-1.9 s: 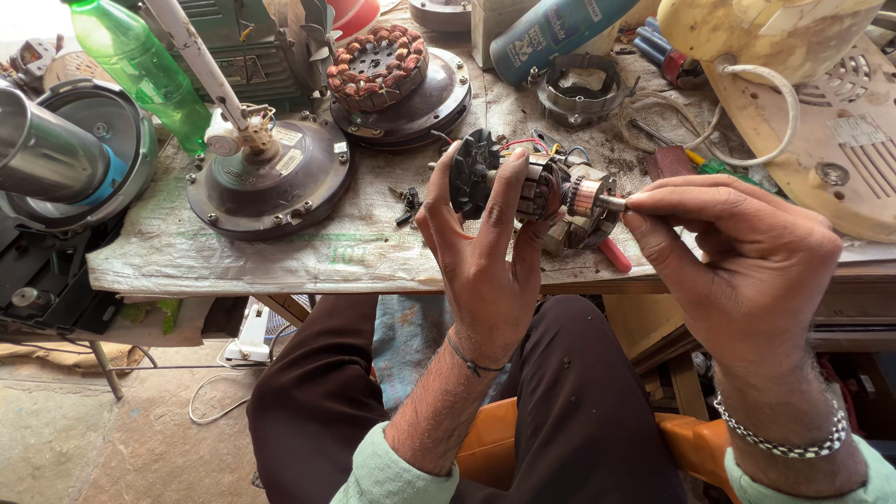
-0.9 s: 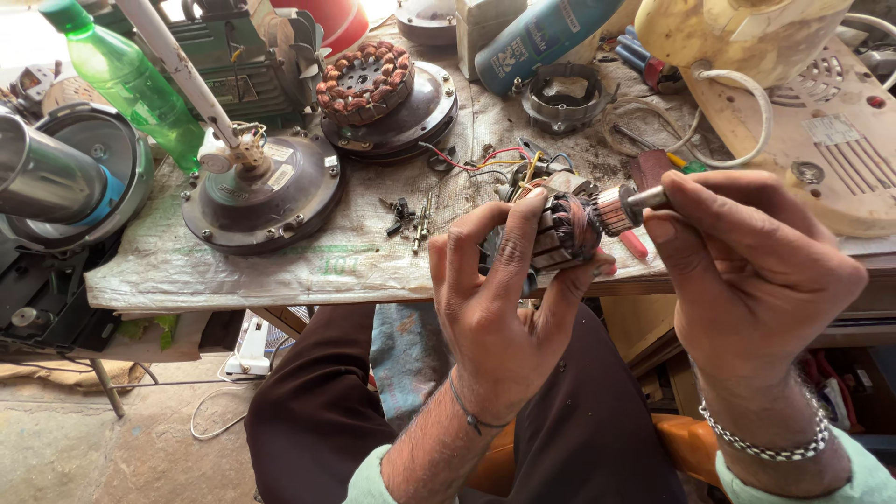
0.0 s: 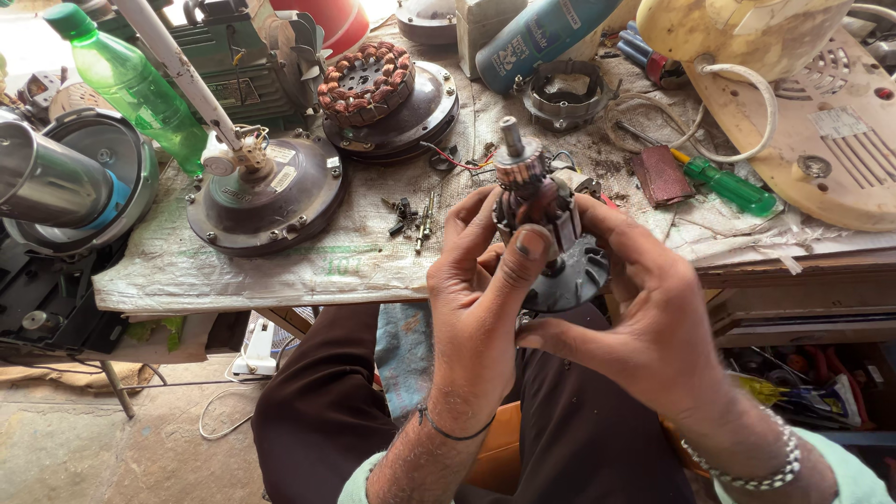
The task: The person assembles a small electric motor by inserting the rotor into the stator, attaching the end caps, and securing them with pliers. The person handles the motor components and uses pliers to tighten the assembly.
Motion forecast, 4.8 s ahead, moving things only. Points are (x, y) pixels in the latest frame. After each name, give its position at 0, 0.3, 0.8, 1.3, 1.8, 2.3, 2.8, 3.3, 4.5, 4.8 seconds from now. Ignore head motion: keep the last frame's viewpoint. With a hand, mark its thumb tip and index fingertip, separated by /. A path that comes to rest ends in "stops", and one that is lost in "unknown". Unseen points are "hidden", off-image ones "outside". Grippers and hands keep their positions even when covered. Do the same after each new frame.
motor rotor with black fan: (543, 221) (556, 227) (755, 163) (651, 253) (633, 257) (586, 241) (593, 236) (605, 248) (633, 249) (620, 228)
motor stator with coloured wires: (571, 188) (571, 188) (571, 188) (550, 209) (539, 198) (500, 165) (522, 182) (536, 189) (561, 198) (536, 191)
left hand: (531, 239)/(537, 195) (553, 242)/(538, 177) (583, 256)/(510, 157) (574, 245)/(523, 203) (550, 237)/(506, 198) (516, 219)/(470, 152) (557, 233)/(488, 137) (578, 243)/(486, 134) (590, 260)/(508, 143) (597, 244)/(505, 151)
right hand: (537, 337)/(573, 204) (534, 313)/(585, 211) (702, 254)/(765, 195) (636, 307)/(680, 254) (625, 312)/(664, 254) (586, 306)/(621, 241) (583, 295)/(620, 226) (581, 290)/(625, 225) (590, 271)/(655, 200) (575, 262)/(652, 187)

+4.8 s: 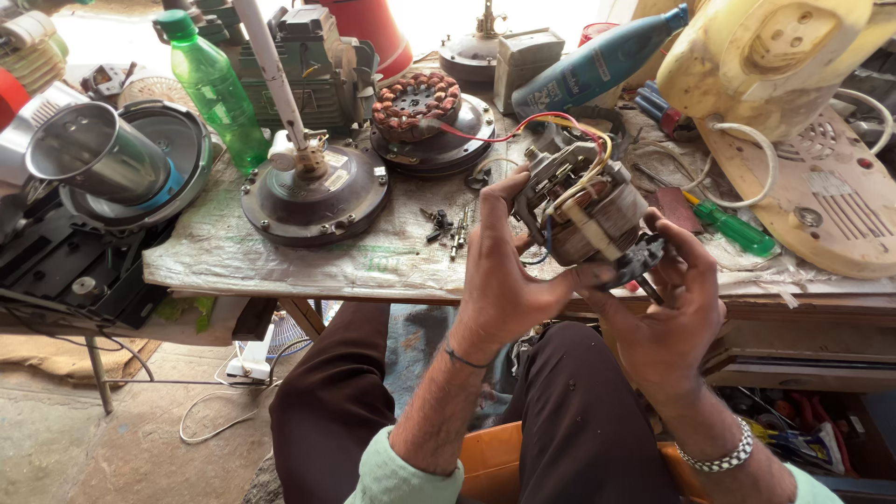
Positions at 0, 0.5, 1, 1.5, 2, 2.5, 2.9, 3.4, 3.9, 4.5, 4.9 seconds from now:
motor rotor with black fan: (630, 260) (652, 248) (628, 221) (611, 206) (602, 181) (558, 183) (565, 179) (577, 178) (588, 182) (588, 184) (594, 187)
motor stator with coloured wires: (582, 206) (595, 203) (565, 196) (558, 201) (571, 215) (552, 221) (555, 220) (560, 219) (568, 223) stops
left hand: (611, 270)/(536, 178) (610, 269)/(541, 180) (581, 232)/(524, 191) (552, 211)/(529, 211) (582, 270)/(571, 266) (584, 267)/(531, 175) (590, 261)/(529, 174) (595, 260)/(520, 169) (596, 267)/(528, 173) (600, 263)/(527, 173) (597, 269)/(536, 176)
right hand: (585, 289)/(661, 226) (629, 273)/(667, 218) (610, 255)/(671, 152) (612, 262)/(613, 163) (612, 214)/(585, 139) (566, 214)/(566, 157) (571, 218)/(574, 115) (564, 229)/(550, 82) (587, 201)/(609, 80) (584, 222)/(574, 95) (601, 182)/(630, 66)

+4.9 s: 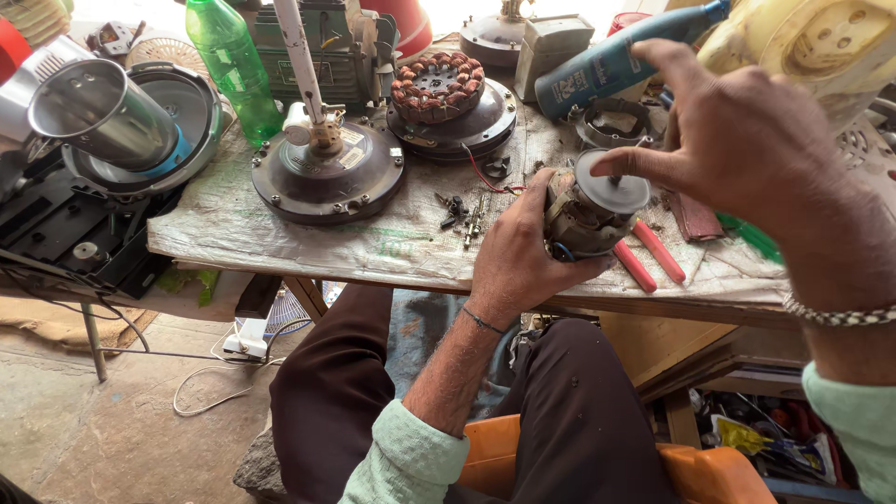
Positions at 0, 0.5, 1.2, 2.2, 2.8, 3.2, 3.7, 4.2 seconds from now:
motor rotor with black fan: (610, 183) (600, 176) (598, 178) (589, 174) (576, 177) stops
motor stator with coloured wires: (584, 220) (577, 214) (579, 217) (574, 211) (561, 216) stops
grey metal motor end cap: (613, 125) (613, 125) (613, 125) (613, 125) (631, 138) (663, 163) (655, 173) (670, 159)
left hand: (608, 266)/(552, 168) (607, 260)/(543, 165) (602, 263)/(539, 166) (599, 260)/(535, 164) stops
right hand: (619, 178)/(658, 59) (579, 208)/(585, 69) (606, 193)/(644, 60) (639, 126)/(660, 115) (627, 124)/(629, 129) (698, 166)/(704, 155) (648, 214)/(687, 149) (654, 193)/(679, 130)

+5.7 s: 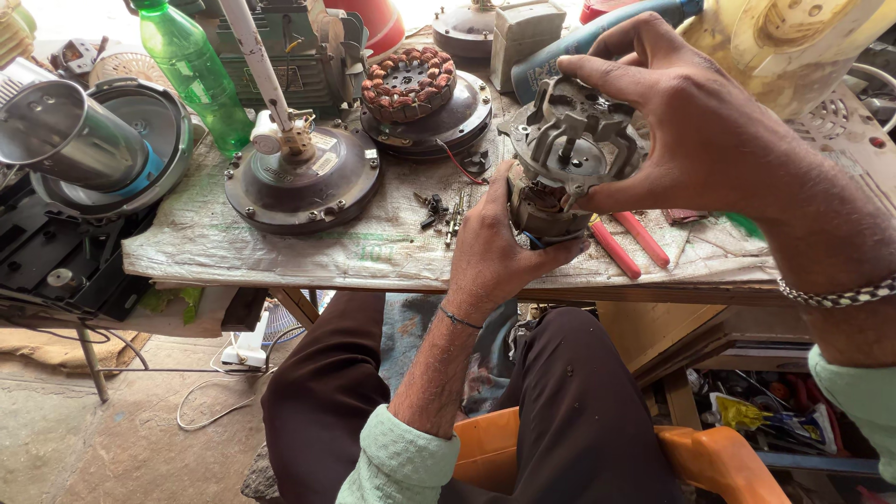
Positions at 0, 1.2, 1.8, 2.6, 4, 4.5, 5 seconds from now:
motor rotor with black fan: (563, 164) (570, 174) (565, 171) (564, 170) (573, 185) stops
grey metal motor end cap: (577, 136) (574, 148) (576, 148) (586, 140) (573, 160) stops
left hand: (582, 247)/(522, 160) (584, 247)/(535, 172) (583, 249)/(533, 164) (586, 251)/(533, 165) (582, 251)/(537, 171) (582, 253)/(544, 178) (579, 253)/(534, 182)
right hand: (586, 199)/(571, 64) (606, 224)/(553, 86) (590, 180)/(563, 101) (601, 170)/(565, 83) (619, 167)/(528, 124) (588, 184)/(555, 102) (557, 171)/(590, 95)

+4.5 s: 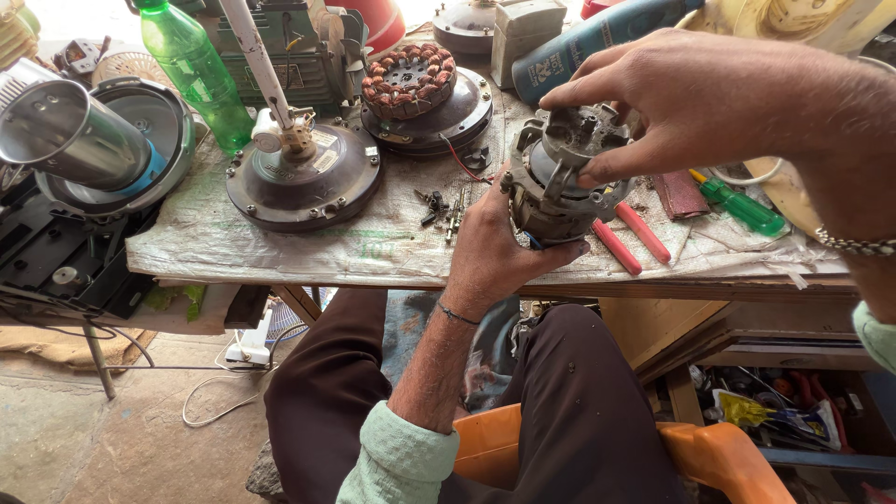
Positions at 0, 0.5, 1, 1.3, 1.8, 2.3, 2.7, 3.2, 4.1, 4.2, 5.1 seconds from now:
motor rotor with black fan: (570, 182) (571, 186) (566, 182) (550, 178) (559, 185) (545, 178) (546, 178) (543, 176) (555, 181) (553, 180) (556, 168)
motor stator with coloured wires: (550, 216) (551, 216) (552, 217) (550, 215) (552, 216) (551, 218) (551, 218) (552, 218) (537, 210) (532, 211) (543, 208)
grey metal motor end cap: (570, 154) (573, 151) (571, 151) (568, 148) (570, 150) (569, 150) (573, 150) (573, 149) (557, 145) (553, 145) (571, 143)
left hand: (584, 249)/(545, 175) (580, 250)/(536, 178) (582, 249)/(537, 180) (579, 247)/(537, 175) (580, 251)/(543, 185) (579, 250)/(538, 172) (580, 252)/(542, 173) (578, 254)/(504, 140) (560, 204)/(530, 165) (553, 207)/(524, 162) (563, 206)/(524, 146)
right hand: (589, 180)/(556, 98) (558, 167)/(591, 90) (579, 169)/(592, 97) (576, 192)/(557, 98) (593, 183)/(547, 101) (571, 190)/(559, 95) (572, 192)/(564, 93) (559, 193)/(564, 90) (586, 188)/(587, 85) (592, 188)/(581, 88) (575, 182)/(555, 91)

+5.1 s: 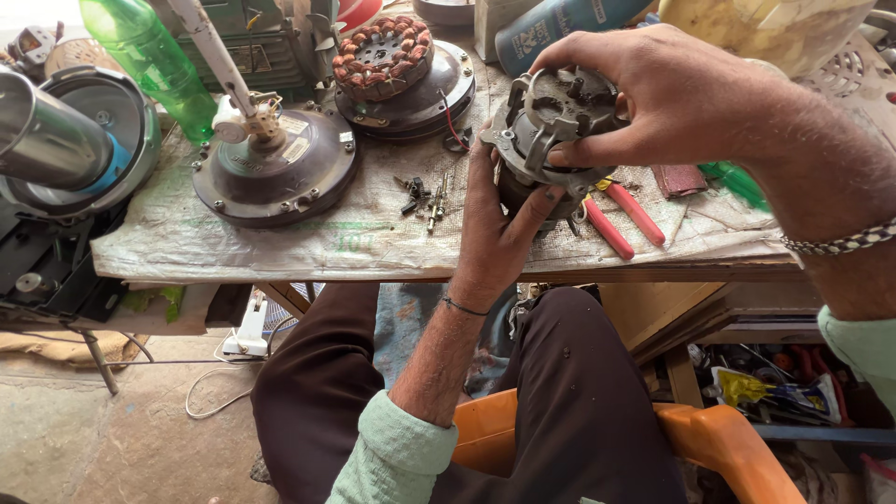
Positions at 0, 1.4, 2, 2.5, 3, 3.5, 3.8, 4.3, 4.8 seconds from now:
motor rotor with black fan: (546, 146) (563, 138) (553, 141) (552, 147) (566, 143) (563, 139) (568, 140) (576, 131) (568, 135)
motor stator with coloured wires: (533, 189) (542, 178) (537, 182) (534, 186) (550, 183) (544, 179) (549, 179) (559, 171) (549, 179)
grey metal motor end cap: (560, 119) (565, 111) (564, 120) (567, 113) (572, 113) (567, 111) (572, 109) (581, 101) (575, 108)
red and yellow handled pliers: (613, 211) (613, 211) (613, 211) (613, 211) (613, 211) (615, 208) (621, 177) (764, 25) (654, 99)
left hand: (554, 186)/(511, 123) (587, 197)/(485, 120) (586, 196)/(464, 102) (585, 198)/(465, 110) (593, 201)/(505, 113) (592, 198)/(499, 101) (597, 196)/(505, 104) (611, 187)/(515, 103) (603, 192)/(511, 103)
right hand: (566, 161)/(542, 63) (611, 148)/(537, 60) (576, 173)/(531, 78) (586, 180)/(596, 55) (655, 98)/(673, 74) (600, 207)/(627, 189) (620, 193)/(656, 174) (770, 70)/(792, 28) (727, 122)/(705, 40)

